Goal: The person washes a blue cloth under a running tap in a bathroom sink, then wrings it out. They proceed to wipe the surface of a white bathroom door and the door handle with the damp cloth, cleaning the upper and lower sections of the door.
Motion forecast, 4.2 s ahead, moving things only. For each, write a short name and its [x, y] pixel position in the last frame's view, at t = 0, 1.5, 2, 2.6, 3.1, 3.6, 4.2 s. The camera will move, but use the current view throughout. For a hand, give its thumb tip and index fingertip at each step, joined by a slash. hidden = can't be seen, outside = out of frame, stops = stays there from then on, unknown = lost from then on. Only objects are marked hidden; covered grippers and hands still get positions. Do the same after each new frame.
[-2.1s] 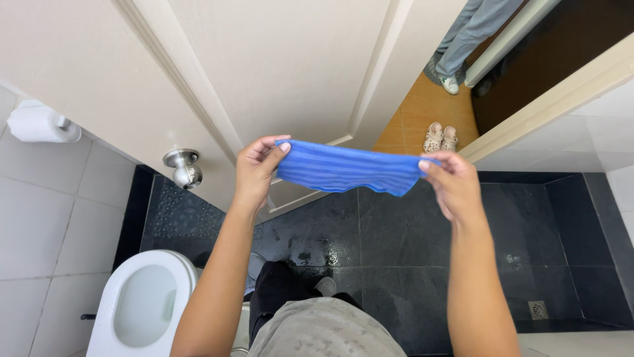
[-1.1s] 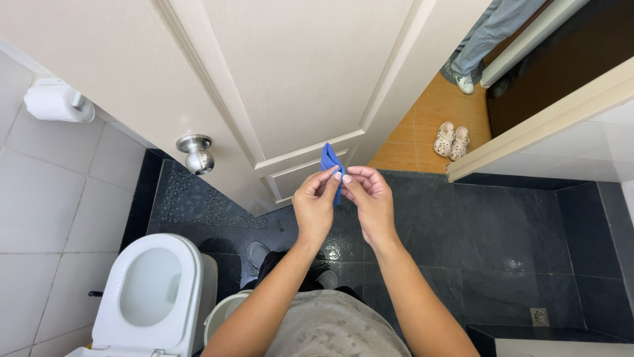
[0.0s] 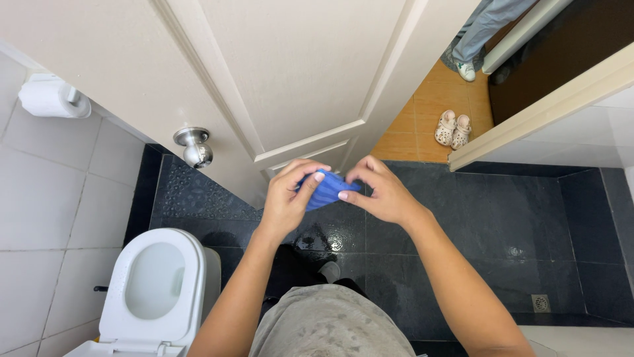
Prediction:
blue striped cloth: [330, 188] [339, 185] [352, 197] [376, 216] [351, 193] [320, 192] [161, 46]
white paneled door with silver knob: [287, 74] [287, 74] [287, 74] [287, 74] [287, 74] [287, 74] [293, 44]
left hand: [321, 176]/[326, 169] [302, 167]/[307, 161] [335, 187]/[329, 167] [376, 190]/[367, 187] [331, 153]/[325, 158] [277, 144]/[283, 150] [206, 144]/[195, 141]
right hand: [342, 198]/[350, 181] [375, 188]/[368, 180] [362, 193]/[357, 186] [369, 201]/[379, 182] [372, 206]/[373, 203] [351, 180]/[344, 171] [145, 109]/[125, 54]

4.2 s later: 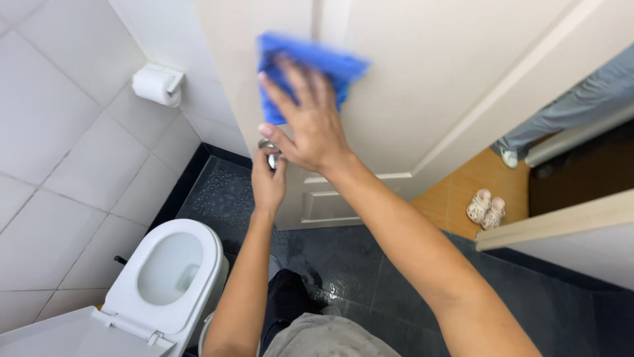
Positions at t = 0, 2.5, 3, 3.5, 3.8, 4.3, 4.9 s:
blue striped cloth: [307, 71] hidden hidden outside [270, 66] [258, 70] [242, 74]
white paneled door with silver knob: [396, 94] hidden hidden outside outside [389, 35] [386, 21]

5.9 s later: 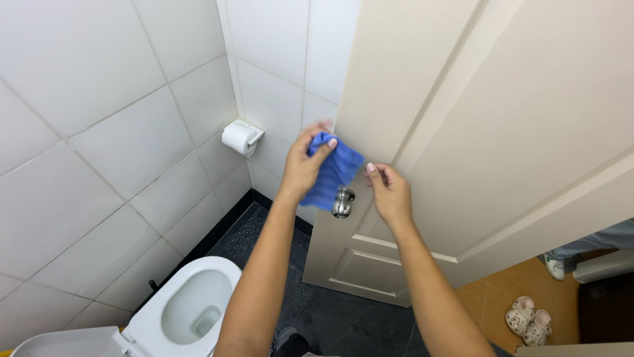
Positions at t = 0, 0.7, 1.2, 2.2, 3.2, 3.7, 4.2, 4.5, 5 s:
blue striped cloth: [332, 171] [309, 222] [344, 186] [394, 48] [334, 205] [314, 254] [309, 262] [307, 285] [318, 242]
white paneled door with silver knob: [475, 139] [455, 158] [452, 174] [558, 101] [487, 158] [416, 197] [351, 243] [359, 273] [370, 227]
left hand: [335, 142]/[334, 138] [300, 196]/[307, 197] [342, 159]/[332, 139] [401, 76]/[391, 31] [337, 214]/[328, 191] [312, 256]/[313, 246] [305, 266]/[309, 259] [305, 292]/[303, 284] [316, 250]/[316, 238]
right hand: [370, 167]/[367, 169] [335, 220]/[341, 211] [343, 257]/[347, 248] [352, 260]/[352, 253] [348, 251]/[350, 244] [346, 253]/[347, 243] [338, 252]/[349, 246] [351, 269]/[354, 261] [347, 255]/[357, 247]

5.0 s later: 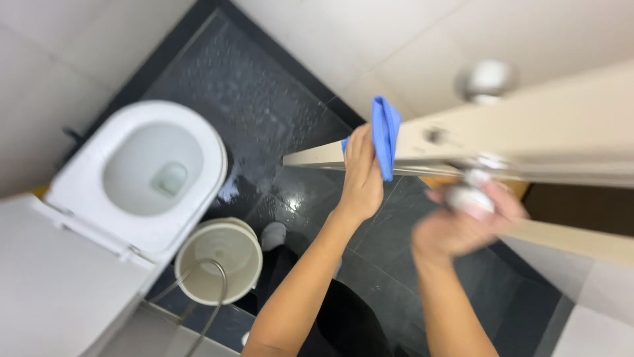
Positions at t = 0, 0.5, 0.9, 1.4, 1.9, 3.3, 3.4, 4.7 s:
blue striped cloth: [383, 136] [458, 90] [540, 132] [489, 139] outside outside outside hidden
white paneled door with silver knob: [505, 139] outside outside outside outside outside outside outside
left hand: [380, 150]/[379, 125] [455, 100]/[450, 75] [562, 159]/[537, 75] [509, 150]/[489, 99] outside/[597, 41] [495, 37]/[483, 2] [485, 32]/outside [536, 54]/[487, 26]
right hand: [483, 206]/[493, 185] [476, 216]/[492, 179] [473, 229]/[485, 182] [483, 227]/[500, 178] outside outside outside unknown

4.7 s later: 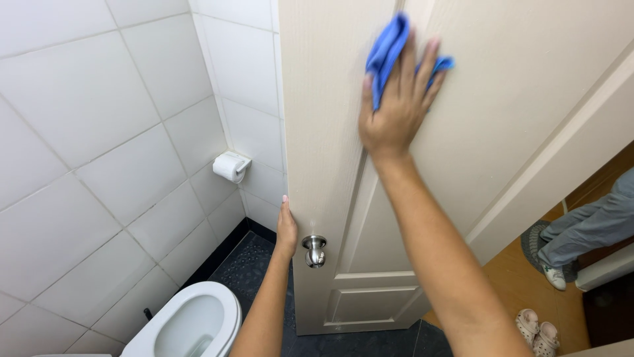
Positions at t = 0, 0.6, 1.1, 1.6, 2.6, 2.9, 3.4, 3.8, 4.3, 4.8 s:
blue striped cloth: [396, 61] [392, 88] [499, 21] [500, 22] outside outside [384, 102] [598, 54] [632, 48] [479, 125]
white paneled door with silver knob: [431, 159] [431, 157] [424, 158] [433, 144] [441, 137] [442, 131] [453, 136] [435, 147] [432, 140] [435, 140]
right hand: [366, 79]/[399, 40] [367, 101]/[393, 67] [474, 22]/outside [470, 29]/outside [450, 14]/outside outside [356, 121]/[360, 89] [573, 51]/[629, 31] [594, 58]/outside [439, 126]/[480, 104]

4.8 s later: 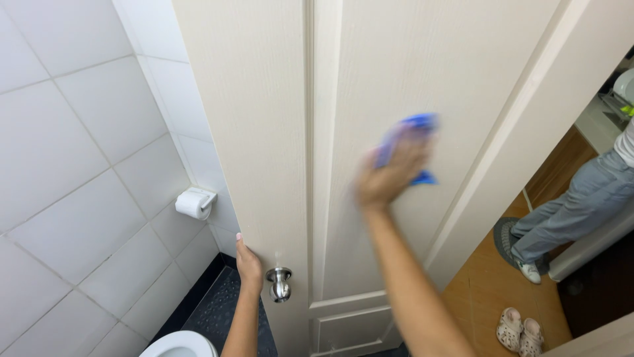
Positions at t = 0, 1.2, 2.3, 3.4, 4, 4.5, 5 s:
blue striped cloth: [411, 145] [447, 208] [398, 243] [438, 248] [367, 290] [326, 238] [346, 248]
white paneled door with silver knob: [381, 159] [370, 180] [360, 196] [357, 204] [361, 208] [361, 202] [360, 208]
left hand: [237, 234]/[251, 230] [231, 235]/[241, 233] [231, 239]/[241, 237] [230, 241]/[238, 233] [229, 239]/[237, 232] [230, 244]/[241, 238] [229, 246]/[241, 240]
right hand: [376, 149]/[409, 125] [431, 208]/[458, 201] [375, 250]/[389, 237] [428, 242]/[444, 240] [386, 280]/[380, 283] [302, 254]/[306, 233] [320, 260]/[322, 246]

